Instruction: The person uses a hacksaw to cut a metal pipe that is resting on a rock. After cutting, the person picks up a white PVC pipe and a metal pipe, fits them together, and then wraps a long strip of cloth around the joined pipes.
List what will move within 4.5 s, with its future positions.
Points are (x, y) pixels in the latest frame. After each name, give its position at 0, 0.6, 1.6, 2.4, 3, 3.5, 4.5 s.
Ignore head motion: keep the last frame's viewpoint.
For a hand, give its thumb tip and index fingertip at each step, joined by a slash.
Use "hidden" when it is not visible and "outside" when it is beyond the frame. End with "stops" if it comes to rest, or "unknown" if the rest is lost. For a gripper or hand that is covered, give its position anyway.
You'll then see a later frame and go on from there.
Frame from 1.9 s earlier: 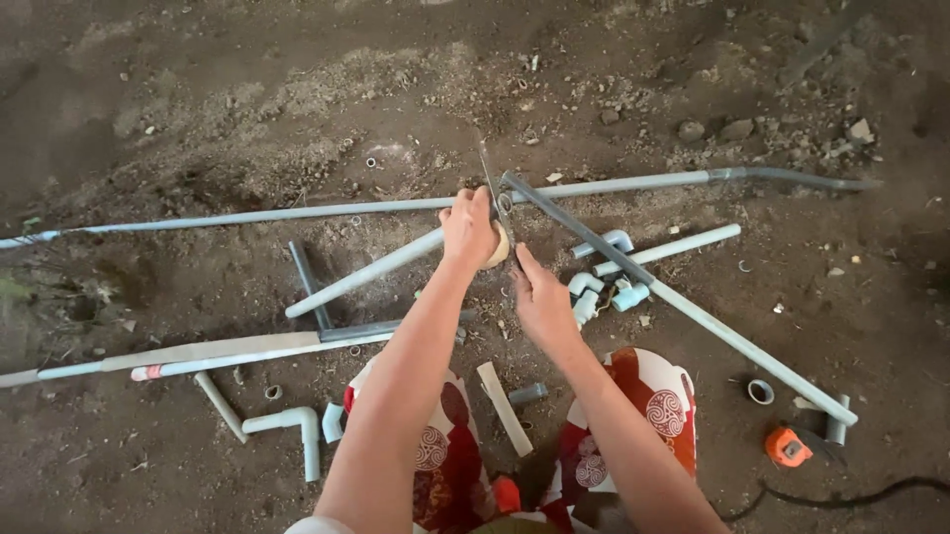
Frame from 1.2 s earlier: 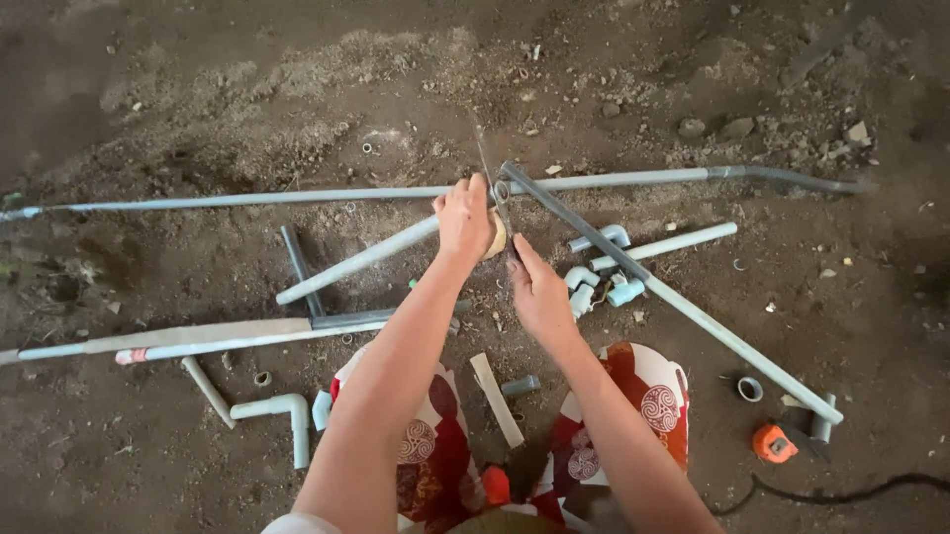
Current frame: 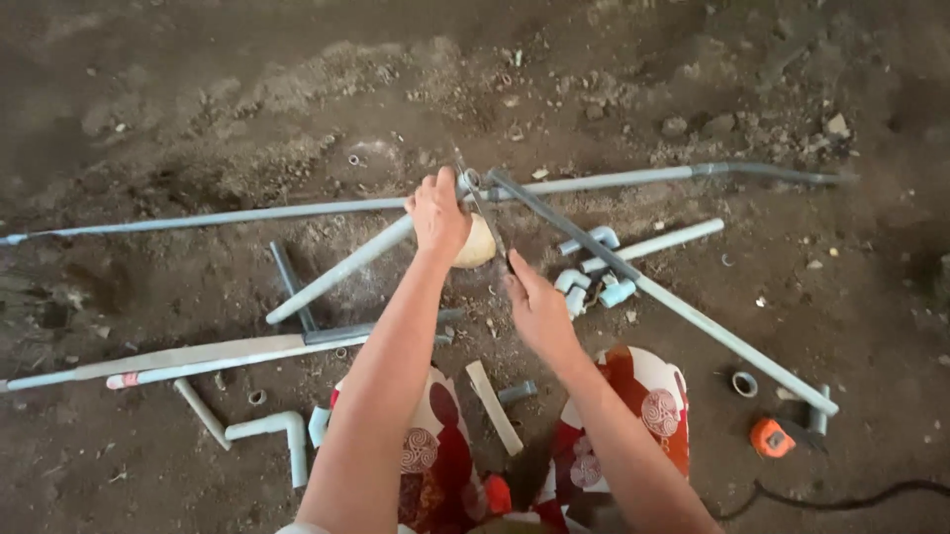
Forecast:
hand saw with black handle: (487, 220) (478, 225) (505, 218) (519, 173) (521, 177) stops
light grey straight pipe: (365, 255) (356, 257) (386, 267) (397, 225) (404, 233) (410, 246) (412, 241)
left hand: (461, 206)/(454, 187) (460, 211)/(449, 196) (501, 219)/(482, 202) (503, 230)/(503, 205) (511, 231)/(509, 211) (520, 238)/(524, 222) (527, 238)/(520, 228)
right hand: (512, 280)/(514, 253) (507, 285)/(506, 256) (533, 280)/(532, 250) (531, 251)/(541, 228) (534, 255)/(541, 234) (537, 259)/(548, 237) (541, 261)/(548, 238)

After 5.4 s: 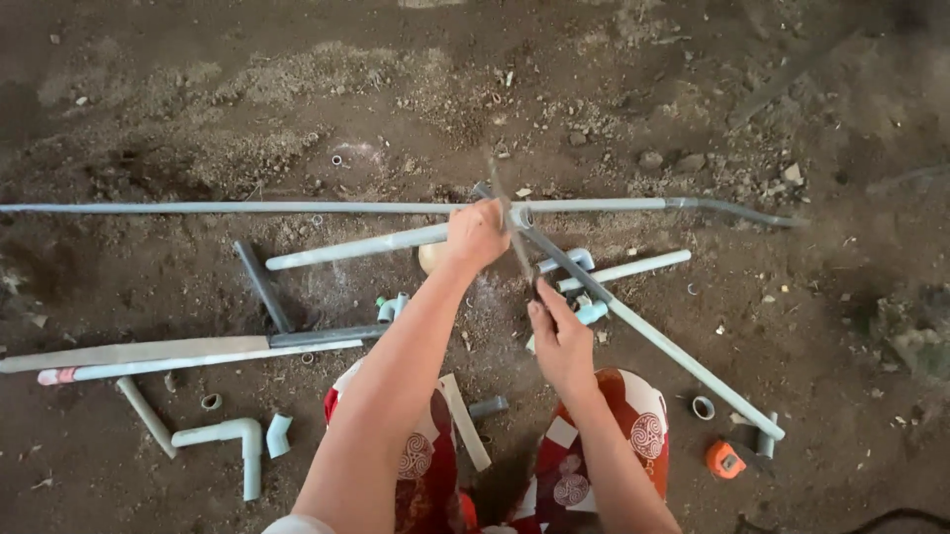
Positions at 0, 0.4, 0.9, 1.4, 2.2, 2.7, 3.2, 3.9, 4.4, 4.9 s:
hand saw with black handle: (514, 234) (523, 241) (525, 231) (518, 189) (517, 204) (516, 191) (530, 193) (522, 203) (529, 233) (520, 238)
light grey straight pipe: (389, 242) (390, 241) (389, 242) (399, 256) (392, 255) (400, 272) (401, 228) (394, 239) (395, 231) (389, 249)
left hand: (507, 226)/(497, 227) (505, 225)/(500, 213) (506, 231)/(507, 208) (518, 233)/(508, 213) (511, 222)/(497, 200) (518, 235)/(504, 216) (516, 251)/(512, 233) (522, 247)/(508, 241) (516, 229)/(512, 211) (508, 222)/(490, 202)
right hand: (536, 306)/(539, 283) (545, 321)/(551, 296) (538, 307)/(545, 287) (533, 267)/(542, 246) (543, 279)/(547, 260) (540, 260)/(545, 243) (530, 271)/(540, 256) (532, 280)/(537, 259) (545, 308)/(551, 284) (536, 314)/(543, 291)

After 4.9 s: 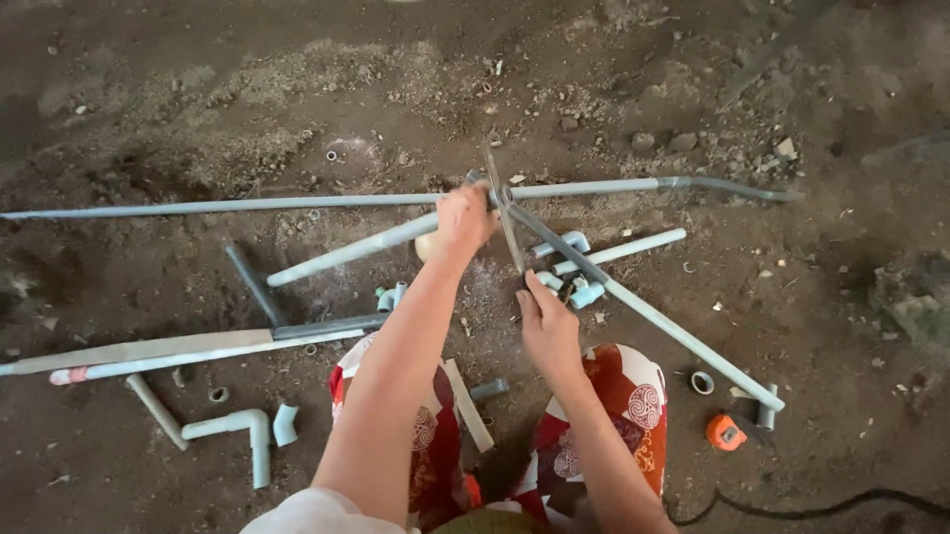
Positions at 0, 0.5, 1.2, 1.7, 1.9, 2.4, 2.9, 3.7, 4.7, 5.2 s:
hand saw with black handle: (506, 223) (514, 220) (522, 190) (526, 179) (523, 190) (515, 221) (517, 218) (532, 177) (451, 269) (449, 268)
light grey straight pipe: (380, 240) (391, 251) (392, 262) (400, 236) (397, 240) (386, 234) (387, 242) (384, 252) (277, 295) (297, 299)
left hand: (497, 213)/(479, 193) (505, 216)/(493, 199) (512, 217)/(506, 217) (519, 230)/(516, 223) (514, 238)/(511, 229) (509, 222)/(496, 213) (508, 218)/(490, 201) (510, 239)/(498, 202) (423, 288)/(425, 259) (432, 275)/(425, 256)
right hand: (523, 295)/(530, 275) (531, 291)/(536, 274) (542, 252)/(544, 237) (535, 254)/(541, 239) (537, 255)/(539, 247) (525, 290)/(530, 268) (525, 288)/(537, 265) (544, 266)/(552, 234) (460, 299)/(464, 286) (456, 283)/(460, 276)

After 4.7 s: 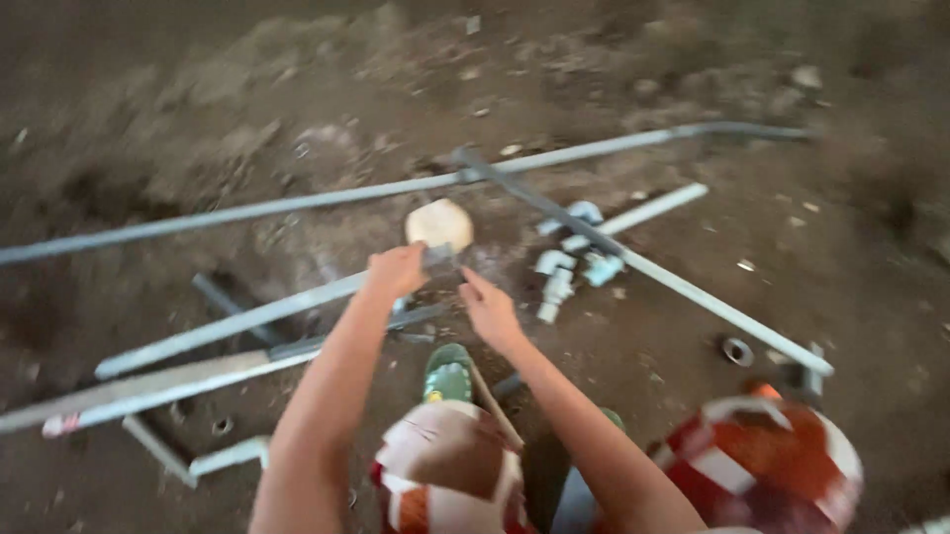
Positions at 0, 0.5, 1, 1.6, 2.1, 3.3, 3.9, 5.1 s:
hand saw with black handle: (450, 258) (447, 253) (441, 252) (431, 238) (448, 265) (432, 238) (449, 274) (439, 248)
light grey straight pipe: (275, 311) (297, 311) (285, 311) (284, 303) (282, 300) (282, 303) (287, 302) (291, 299)
left hand: (424, 279)/(421, 247) (431, 262)/(420, 244) (435, 254)/(422, 247) stops
right hand: (464, 289)/(466, 273) (457, 268)/(460, 260) (455, 279)/(459, 268) (446, 262)/(448, 256) (461, 300)/(468, 290) (446, 264)/(446, 256) (465, 317)/(470, 306) (453, 278)/(459, 272)

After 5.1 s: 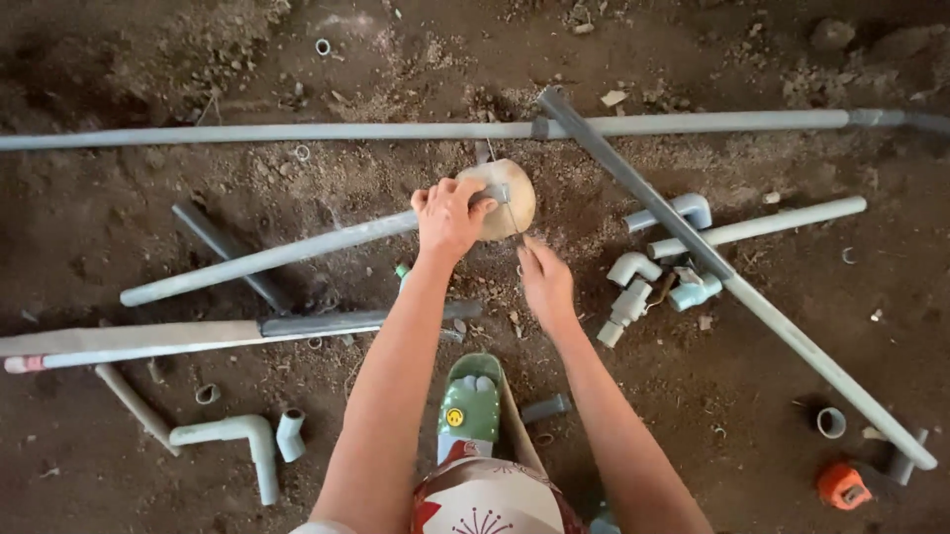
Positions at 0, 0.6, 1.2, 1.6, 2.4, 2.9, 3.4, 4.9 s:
hand saw with black handle: (508, 205) (494, 171) (519, 248) (498, 181) (502, 191) (565, 218) (587, 212) (586, 215)
light grey straight pipe: (312, 245) (314, 249) (308, 247) (309, 249) (306, 252) (313, 249) (304, 249) (380, 260)
left hand: (493, 203)/(480, 190) (488, 206)/(478, 193) (490, 209)/(479, 193) (491, 213)/(481, 195) (493, 210)/(480, 194) (492, 211)/(482, 193) (476, 228)/(485, 199) (434, 329)/(428, 314)
right hand: (522, 253)/(526, 240) (509, 223)/(512, 214) (539, 300)/(539, 289) (513, 230)/(515, 219) (522, 249)/(518, 244) (576, 291)/(571, 279) (570, 284)/(569, 279) (569, 261)/(571, 272)

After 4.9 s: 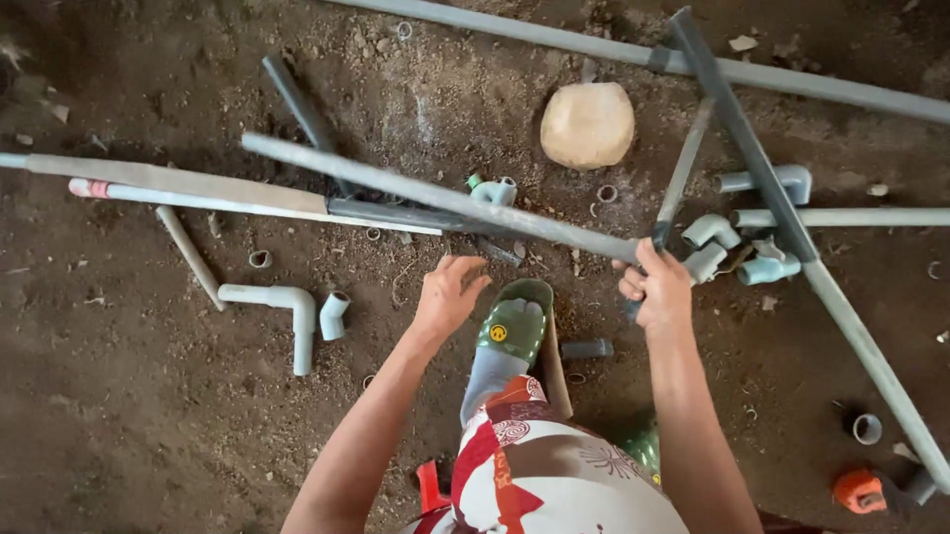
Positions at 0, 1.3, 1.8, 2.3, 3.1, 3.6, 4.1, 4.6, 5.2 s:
hand saw with black handle: (675, 190) (567, 205) (552, 186) (602, 181) (629, 201) (494, 235) (550, 266) (850, 197) (820, 224)
light grey straight pipe: (442, 199) (421, 166) stops
long pipe with beige wrap and dark end: (230, 188) (230, 188) (230, 188) (230, 188) (230, 188) (129, 172) (211, 188) (315, 168) (284, 152)
left hand: (486, 281)/(481, 264) (502, 301)/(497, 286) (501, 305)/(498, 289) (500, 296)/(495, 282) (511, 299)/(506, 285) (353, 214)/(356, 227) (285, 205)/(301, 211) (336, 186)/(351, 206) (463, 198)/(466, 212)
right hand: (645, 236)/(643, 248) (600, 250)/(612, 243) (596, 236)/(607, 207) (633, 241)/(647, 219) (647, 225)/(648, 214) (511, 241)/(497, 211) (549, 266)/(556, 256) (801, 265)/(818, 264) (787, 262)/(801, 254)

